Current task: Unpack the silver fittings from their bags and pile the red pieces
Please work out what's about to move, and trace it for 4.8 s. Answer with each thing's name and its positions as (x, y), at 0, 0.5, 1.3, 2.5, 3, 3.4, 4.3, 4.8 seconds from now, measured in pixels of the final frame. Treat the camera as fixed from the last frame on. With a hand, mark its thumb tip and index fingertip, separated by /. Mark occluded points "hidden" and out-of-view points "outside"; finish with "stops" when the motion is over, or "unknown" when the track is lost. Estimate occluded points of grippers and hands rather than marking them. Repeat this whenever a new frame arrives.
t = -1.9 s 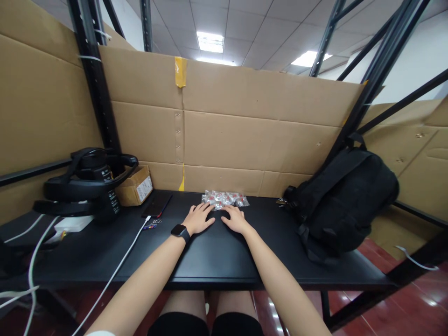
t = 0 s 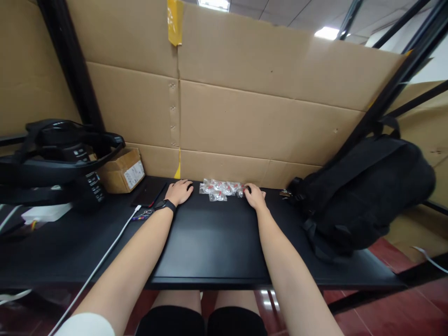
clear plastic bag: (239, 190) (242, 191) (221, 206) (218, 191) (220, 191) (217, 189) (241, 189) (240, 191)
round silver fitting: hidden hidden (221, 205) (215, 205) (211, 215) stops
left hand: (192, 188)/(193, 184) (193, 189)/(193, 185) (216, 199)/(214, 197) (215, 191)/(217, 192) (215, 189)/(214, 187) (211, 187)/(212, 186) (213, 214)/(217, 207) (209, 222)/(217, 211)
right hand: (247, 189)/(244, 186) (244, 197)/(241, 191) (222, 193)/(228, 203) (226, 190)/(228, 179) (224, 190)/(225, 190) (221, 192)/(222, 190) (246, 190)/(249, 183) (241, 187)/(240, 181)

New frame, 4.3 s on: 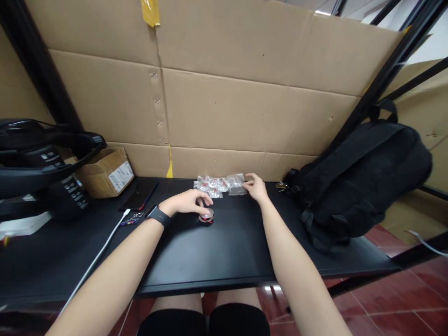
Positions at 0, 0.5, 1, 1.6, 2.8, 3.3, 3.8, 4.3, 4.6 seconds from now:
round silver fitting: (206, 213) (207, 213) (210, 197) (217, 190) (226, 203) (227, 209) (226, 210) (226, 210) hidden
round silver fitting: (206, 219) (206, 219) (206, 219) (206, 219) (206, 219) (212, 215) (219, 191) (227, 203) (227, 206)
small red piece: hidden hidden hidden (209, 189) hidden (187, 190) stops
small red piece: hidden hidden (210, 216) (210, 216) (210, 216) (211, 220) (211, 190) (185, 189) (186, 189)
left hand: (208, 213)/(212, 206) (204, 222)/(213, 209) (207, 204)/(209, 192) (208, 188)/(209, 183) (202, 202)/(206, 202) (210, 216)/(216, 220) (210, 191)/(210, 186) (186, 192)/(188, 188) (186, 192)/(190, 189)
right hand: (242, 185)/(244, 178) (237, 182)/(235, 177) (208, 213)/(206, 203) (211, 199)/(211, 186) (229, 213)/(224, 205) (223, 204)/(220, 197) (214, 201)/(210, 187) (230, 213)/(226, 204) (229, 216)/(224, 205)

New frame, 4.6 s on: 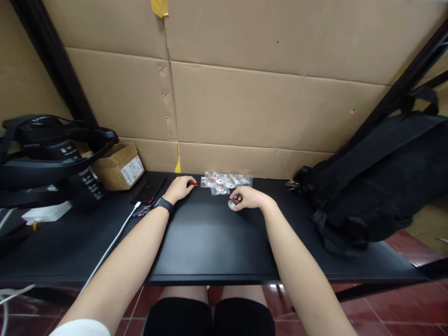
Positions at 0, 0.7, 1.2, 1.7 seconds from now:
left hand: (194, 187)/(197, 184) (189, 183)/(189, 181) (191, 193)/(195, 192) (194, 207)/(197, 204)

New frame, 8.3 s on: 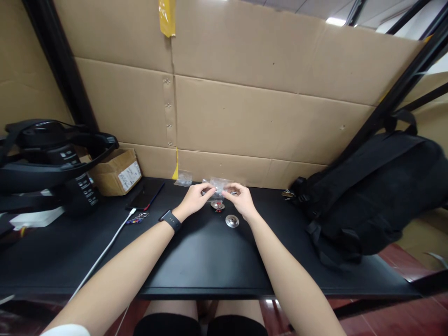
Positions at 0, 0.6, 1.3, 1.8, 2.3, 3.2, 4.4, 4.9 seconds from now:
clear plastic bag: (218, 189) (220, 186) (184, 176) stops
round silver fitting: (218, 204) (218, 204) (218, 204) (219, 204) (220, 199) (222, 197) (232, 221) (232, 221)
left hand: (215, 190)/(216, 193) (210, 187)/(210, 182) (185, 187)/(191, 181) (185, 190)/(190, 181) (197, 191)/(200, 189) (208, 205)/(213, 188) (204, 200)/(209, 199) (215, 205)/(218, 205)
right hand: (223, 193)/(224, 190) (225, 193)/(229, 185) (222, 199)/(221, 197) (215, 210)/(216, 204) (213, 203)/(217, 199) (214, 203)/(219, 195) (223, 211)/(220, 208) (216, 206)/(216, 204)

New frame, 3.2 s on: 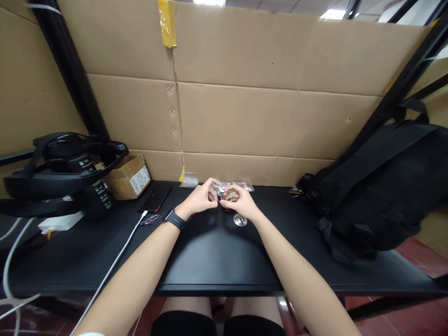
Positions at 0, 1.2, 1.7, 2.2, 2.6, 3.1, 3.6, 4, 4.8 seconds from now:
round silver fitting: (230, 196) (240, 219) (240, 219) (240, 219) (240, 219) (240, 219) hidden hidden hidden
round silver fitting: hidden (229, 204) (225, 203) (228, 203) (227, 206) (240, 209) (240, 217) stops
small red piece: hidden (227, 208) (224, 209) (229, 207) (229, 208) (206, 200) (200, 209) stops
left hand: (216, 204)/(220, 187) (212, 199)/(217, 199) (223, 204)/(226, 204) (220, 200)/(219, 201) (226, 209)/(229, 208) (204, 202)/(205, 202) (196, 214)/(198, 209) (199, 215)/(203, 209) (205, 201)/(201, 201)
right hand: (222, 202)/(226, 194) (231, 210)/(228, 207) (224, 205)/(224, 203) (229, 205)/(231, 204) (231, 206)/(231, 204) (239, 206)/(238, 206) (239, 215)/(240, 213) (238, 208)/(240, 207) (234, 200)/(232, 189)

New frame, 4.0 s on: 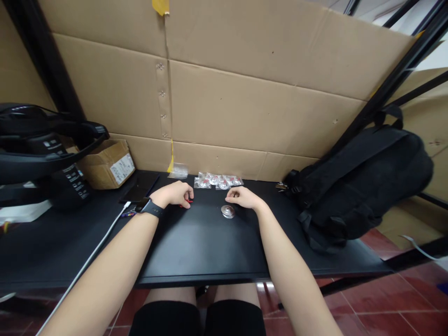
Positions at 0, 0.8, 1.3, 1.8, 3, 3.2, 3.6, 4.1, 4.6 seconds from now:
clear plastic bag: (222, 184) (222, 185) (218, 189) (217, 195) (219, 191) (223, 190) (227, 192) stops
left hand: (187, 208)/(191, 201) (194, 193)/(189, 193) (208, 196)/(214, 190) (212, 198)/(217, 189) (211, 207)/(215, 198) stops
right hand: (226, 201)/(228, 200) (223, 193)/(222, 182) (220, 186)/(218, 188) (223, 184)/(221, 186) (227, 184)/(224, 186) (231, 181)/(229, 183) (233, 180)/(231, 182) (240, 176)/(237, 178) (238, 178)/(235, 179)

